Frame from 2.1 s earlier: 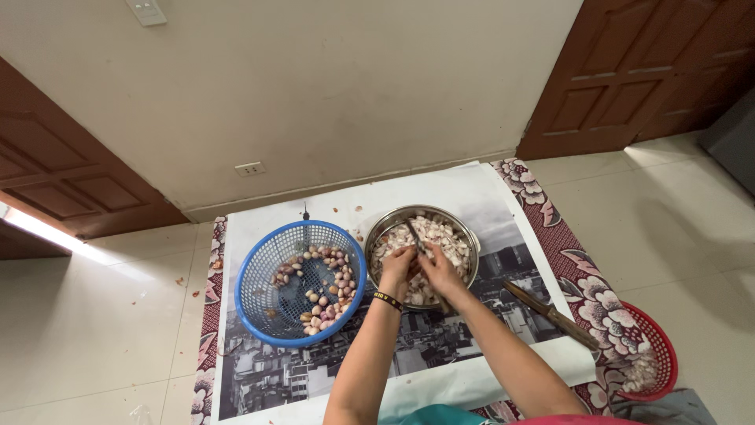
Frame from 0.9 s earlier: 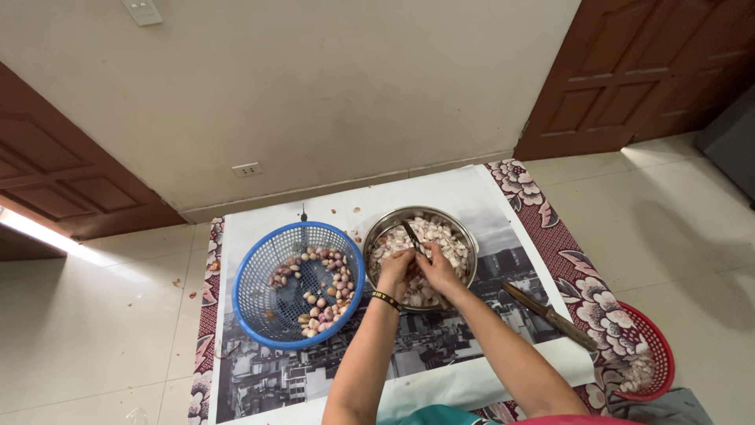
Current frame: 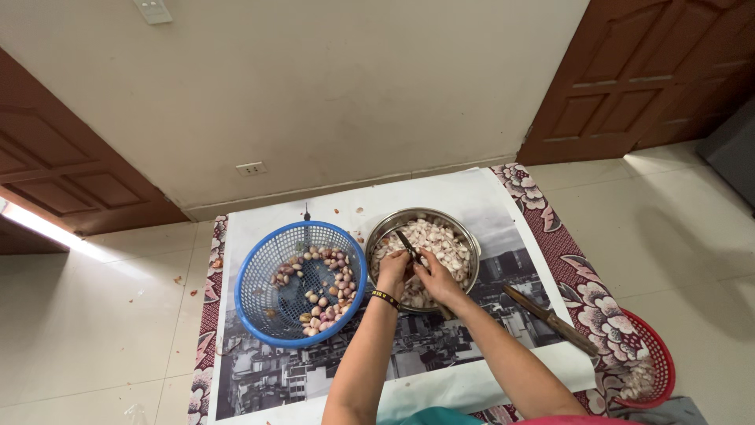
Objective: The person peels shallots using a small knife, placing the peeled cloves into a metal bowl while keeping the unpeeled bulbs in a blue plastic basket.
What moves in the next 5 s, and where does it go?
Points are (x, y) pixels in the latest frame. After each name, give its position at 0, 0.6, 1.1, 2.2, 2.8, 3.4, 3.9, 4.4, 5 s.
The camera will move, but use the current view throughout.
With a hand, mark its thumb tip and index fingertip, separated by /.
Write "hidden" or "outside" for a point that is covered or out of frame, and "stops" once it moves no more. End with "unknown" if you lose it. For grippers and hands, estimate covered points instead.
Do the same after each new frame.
small kitchen knife: (419, 260) (419, 260) (429, 264) (433, 266) (418, 264) (418, 262) (420, 257) (417, 263) (422, 255)
small shallot: hidden hidden hidden hidden (394, 254) (405, 256) (413, 254) (404, 255) (415, 255)
left hand: (409, 251)/(413, 250) (408, 249)/(413, 251) (413, 250)/(417, 251) (334, 259)/(330, 251) (399, 252)/(401, 246) (405, 250)/(406, 245) (410, 256)/(411, 251) (404, 247)/(406, 245) (411, 255)/(413, 254)
right hand: (415, 266)/(420, 248) (416, 266)/(417, 246) (425, 258)/(422, 249) (434, 260)/(430, 267) (419, 256)/(411, 271) (419, 273)/(418, 249) (423, 271)/(424, 257) (412, 270)/(416, 246) (418, 258)/(420, 244)

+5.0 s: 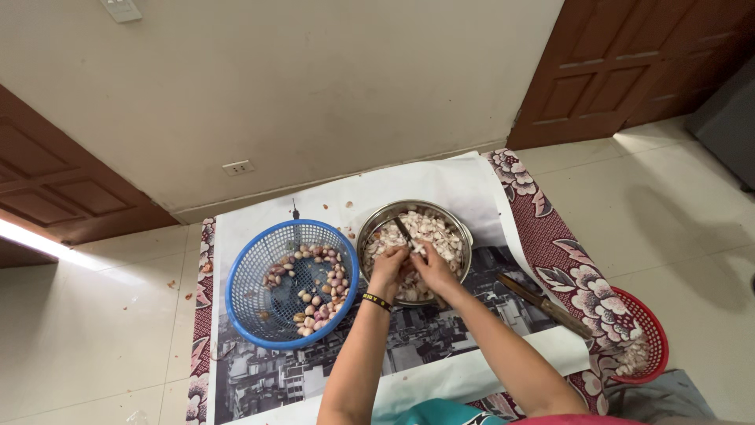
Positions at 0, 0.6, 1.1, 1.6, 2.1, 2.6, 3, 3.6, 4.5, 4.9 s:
small shallot: hidden hidden hidden hidden hidden hidden hidden (300, 247) (388, 238) (403, 242)
left hand: (405, 249)/(407, 248) (399, 243)/(403, 243) (400, 245)/(403, 244) (402, 246)/(404, 243) (403, 246)/(405, 245) (408, 254)/(408, 247) (288, 259)/(286, 259) (305, 246)/(302, 248) (389, 248)/(389, 228) (400, 242)/(403, 236)
right hand: (411, 253)/(413, 239) (408, 265)/(411, 246) (404, 261)/(410, 240) (409, 267)/(414, 248) (410, 266)/(414, 250) (424, 251)/(420, 258) (427, 254)/(423, 260) (427, 255)/(420, 248) (417, 254)/(403, 256) (420, 258)/(413, 242)

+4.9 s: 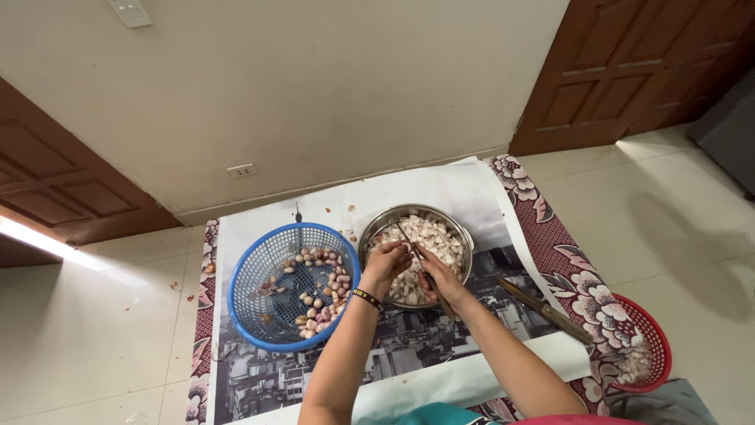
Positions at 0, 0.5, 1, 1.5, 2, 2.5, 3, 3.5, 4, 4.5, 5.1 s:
small shallot: hidden hidden hidden hidden hidden hidden hidden hidden hidden (357, 245) (412, 250)
left hand: (402, 246)/(405, 241) (404, 246)/(405, 245) (408, 246)/(410, 244) (408, 247)/(410, 246) (407, 247)/(410, 246) (409, 246)/(410, 246) (409, 249)/(411, 248) (332, 240)/(330, 241) (289, 266)/(291, 268) (355, 237)/(358, 237) (405, 251)/(409, 250)

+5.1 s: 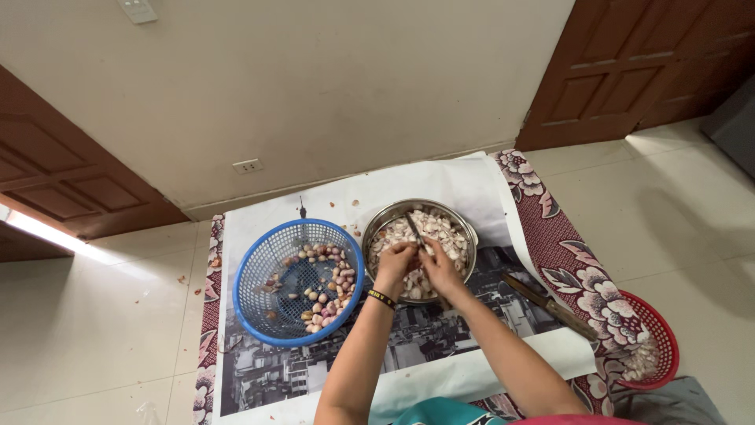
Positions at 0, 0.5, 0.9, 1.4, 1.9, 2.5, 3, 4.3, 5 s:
small kitchen knife: (423, 248) (425, 247) (426, 248) (426, 248) (423, 250) (434, 257) (437, 258) (433, 236) (437, 249)
left hand: (410, 247)/(413, 245) (414, 246)/(417, 245) (413, 246)/(417, 244) (415, 245)/(418, 244) (414, 244)/(416, 242) (420, 253)/(419, 246) (352, 269)/(348, 265) (417, 249)/(419, 247) (413, 254)/(424, 252)
right hand: (422, 255)/(424, 239) (422, 251)/(425, 236) (422, 251)/(426, 237) (422, 250)/(426, 236) (422, 256)/(425, 246) (431, 247)/(427, 243) (436, 253)/(431, 254) (427, 250)/(435, 223) (428, 255)/(437, 227)

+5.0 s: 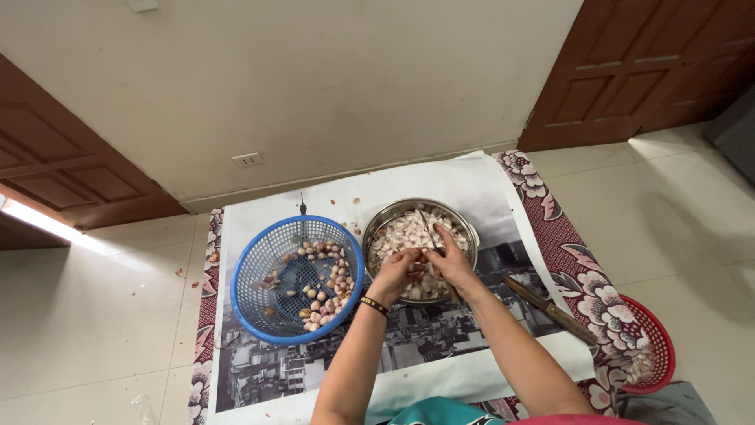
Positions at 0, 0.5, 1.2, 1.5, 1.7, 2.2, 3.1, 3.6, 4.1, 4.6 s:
small kitchen knife: (435, 248) (415, 257) (422, 248) (415, 255) (420, 248) (419, 249) (427, 261) (423, 266) (415, 259) (414, 257)
small shallot: (422, 253) (404, 249) (415, 245) (403, 247) (412, 244) (410, 244) (401, 248) (409, 245) (401, 248) (403, 248)
left hand: (411, 252)/(422, 251) (405, 246)/(406, 243) (410, 248)/(413, 245) (402, 242)/(406, 240) (411, 246)/(413, 244) (410, 245)/(413, 244) (396, 243)/(401, 234) (406, 239)/(409, 235) (399, 242)/(401, 239) (402, 242)/(404, 239)
right hand: (426, 253)/(436, 225) (415, 266)/(415, 243) (421, 253)/(421, 239) (416, 263)/(418, 243) (418, 253)/(421, 238) (417, 252)/(421, 239) (426, 252)/(421, 261) (421, 257)/(413, 244) (411, 266)/(412, 243) (409, 260)/(412, 239)

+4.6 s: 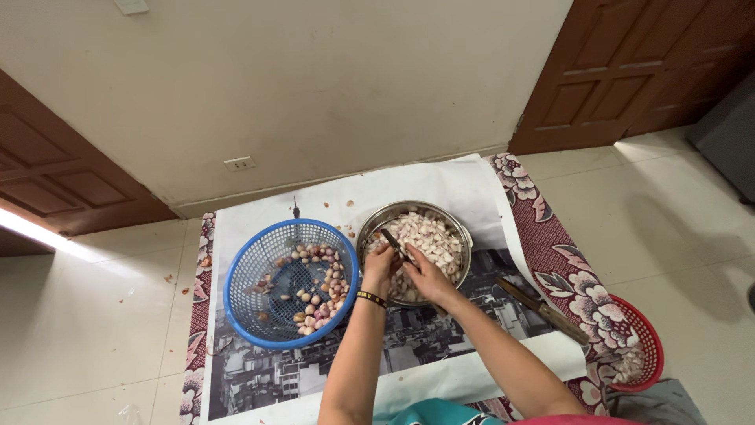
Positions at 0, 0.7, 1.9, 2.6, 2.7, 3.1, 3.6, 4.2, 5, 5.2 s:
small kitchen knife: (408, 259) (413, 249) (409, 257) (421, 255) (427, 262) (423, 261) (406, 256) (416, 246) (414, 248) (408, 253)
small shallot: hidden hidden hidden hidden hidden hidden (388, 242) (409, 246) (407, 242) (398, 245)
left hand: (395, 244)/(398, 241) (402, 248)/(404, 245) (398, 246)/(401, 244) (376, 241)/(376, 239) (347, 244)/(347, 243) (334, 265)/(325, 263) (383, 238)/(387, 234) (404, 247)/(406, 244) (402, 242)/(406, 242) (396, 239)/(400, 237)
right hand: (402, 262)/(405, 241) (411, 251)/(413, 238) (407, 261)/(409, 241) (423, 254)/(419, 244) (425, 252)/(420, 248) (421, 256)/(417, 250) (404, 260)/(403, 240) (413, 247)/(414, 231) (413, 252)/(416, 238) (408, 259)/(409, 240)

